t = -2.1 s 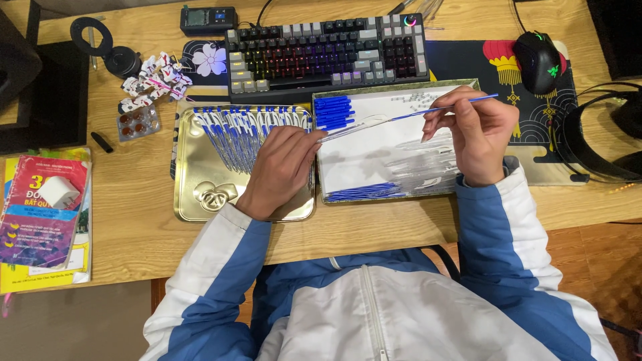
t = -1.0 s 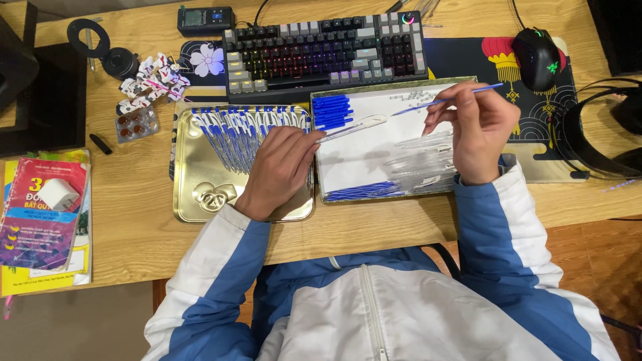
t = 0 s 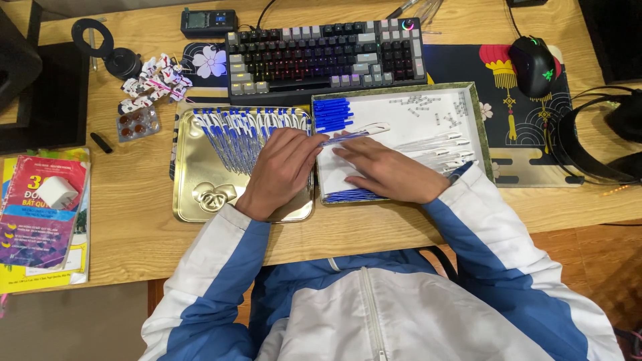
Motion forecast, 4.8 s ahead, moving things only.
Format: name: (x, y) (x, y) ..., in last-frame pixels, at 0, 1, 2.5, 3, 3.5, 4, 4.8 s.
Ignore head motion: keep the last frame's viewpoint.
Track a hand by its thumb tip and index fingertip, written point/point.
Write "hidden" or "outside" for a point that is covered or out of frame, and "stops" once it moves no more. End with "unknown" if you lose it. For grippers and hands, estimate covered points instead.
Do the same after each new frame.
blue pen plunger: hidden hidden (395, 124) (410, 118) (408, 123) (407, 121) (402, 124)
right hand: (346, 178)/(339, 156) (347, 173)/(338, 156) (386, 132)/(377, 122) (405, 120)/(398, 116) (405, 122)/(400, 119) (403, 122)/(397, 120) (396, 128)/(388, 124)

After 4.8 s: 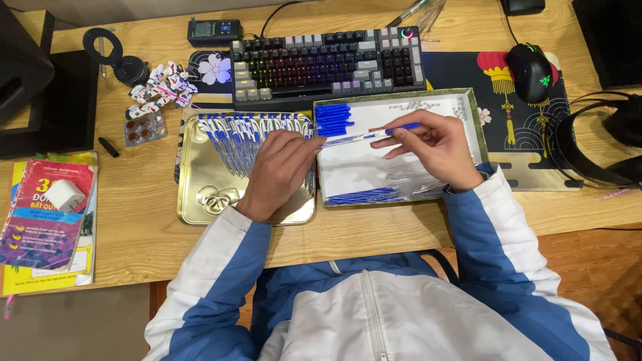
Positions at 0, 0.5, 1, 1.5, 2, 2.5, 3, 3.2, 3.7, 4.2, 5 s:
clear pen barrel with white clip: (351, 139) (354, 147) (354, 159) (357, 162) (353, 164) (355, 164) (356, 163) (357, 157) (364, 177) (207, 140) (213, 147)
blue pen plunger: (401, 128) (398, 143) (394, 166) (390, 166) (387, 166) (383, 166) (378, 160) (375, 158) (392, 167) (199, 120) hidden
left hand: (318, 152)/(326, 141) (318, 155)/(330, 142) (319, 155)/(332, 147) (325, 158)/(337, 152) (325, 159)/(336, 151) (329, 162)/(338, 155) (329, 161)/(339, 154) (331, 161)/(341, 152) (349, 187)/(355, 172) (231, 168)/(209, 133) (219, 160)/(208, 144)
right hand: (396, 133)/(388, 128) (385, 148)/(376, 138) (382, 178)/(365, 162) (382, 177)/(366, 173) (372, 180)/(358, 169) (360, 174)/(349, 164) (387, 162)/(349, 161) (386, 154)/(350, 156) (364, 174)/(354, 176) (385, 134)/(371, 121) (393, 134)/(390, 127)

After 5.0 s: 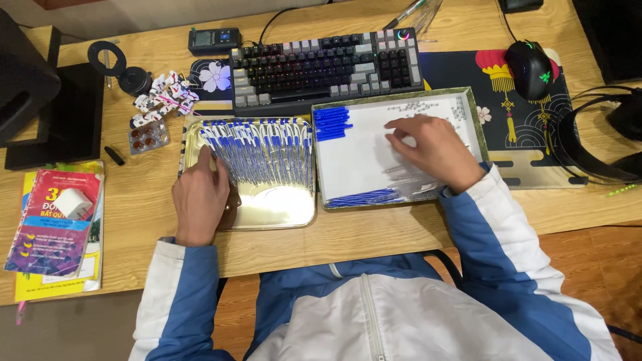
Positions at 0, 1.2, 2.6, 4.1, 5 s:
left hand: (219, 165)/(208, 150) (308, 143)/(313, 134) (327, 155)/(328, 148) stops
right hand: (389, 136)/(387, 129) (410, 143)/(406, 138) (411, 130)/(413, 125) (381, 141)/(377, 135) (364, 171)/(352, 142)

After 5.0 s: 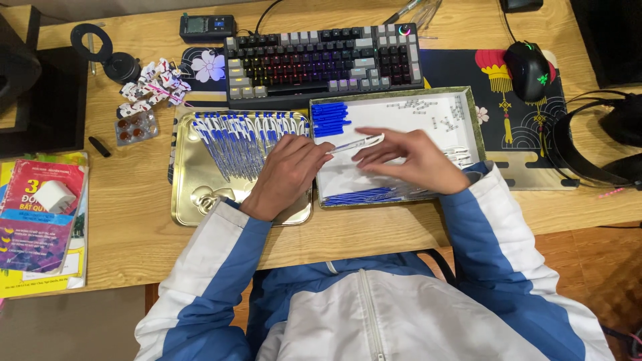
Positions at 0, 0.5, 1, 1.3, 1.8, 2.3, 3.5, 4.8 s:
thin blue ink refill: hidden hidden (363, 170) (404, 150) (413, 146) (427, 135) (344, 154) (343, 151)
right hand: (366, 170)/(355, 140) (354, 198)/(358, 192) (366, 179)/(360, 176) (393, 156)/(392, 151) (421, 202)/(394, 132) (405, 133)/(401, 136) (343, 174)/(334, 153) (353, 168)/(351, 165)

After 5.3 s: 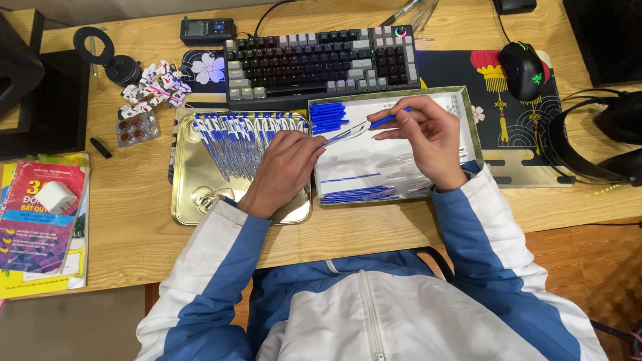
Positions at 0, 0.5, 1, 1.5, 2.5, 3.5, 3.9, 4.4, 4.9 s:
clear pen barrel with white clip: (339, 137) (340, 140) (340, 141) (344, 147) (349, 162) (343, 162) (199, 138) (194, 168) (202, 157)
blue pen plunger: (390, 117) (390, 119) (386, 124) (390, 129) (380, 162) (368, 157) (193, 118) (190, 155) hidden
left hand: (322, 150)/(327, 143) (322, 152)/(328, 144) (322, 153)/(328, 145) (325, 159)/(333, 151) (330, 164)/(338, 161) (331, 168)/(340, 154) (219, 159)/(200, 129) (207, 171)/(197, 187) (207, 164)/(189, 152)
right hand: (397, 112)/(389, 111) (394, 113)/(388, 111) (382, 125)/(381, 116) (381, 132)/(382, 130) (393, 165)/(349, 162) (348, 166)/(340, 150) (363, 147)/(356, 108) (363, 148)/(354, 135) (365, 153)/(357, 145)

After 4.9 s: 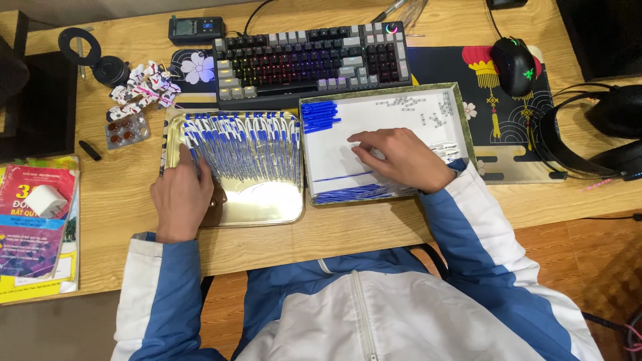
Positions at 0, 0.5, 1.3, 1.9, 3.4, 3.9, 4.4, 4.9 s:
left hand: (201, 162)/(182, 150) (207, 149)/(194, 128) (206, 145)/(200, 122) (244, 132)/(242, 116) (322, 164)/(332, 151) (321, 163)/(327, 158) (319, 163)/(324, 159) (317, 161)/(321, 157)
right hand: (359, 149)/(350, 141) (361, 144)/(355, 136) (397, 123)/(392, 108) (413, 125)/(415, 121) (347, 163)/(342, 158) (414, 113)/(414, 102) (416, 115)/(414, 111) (416, 116)/(419, 108)

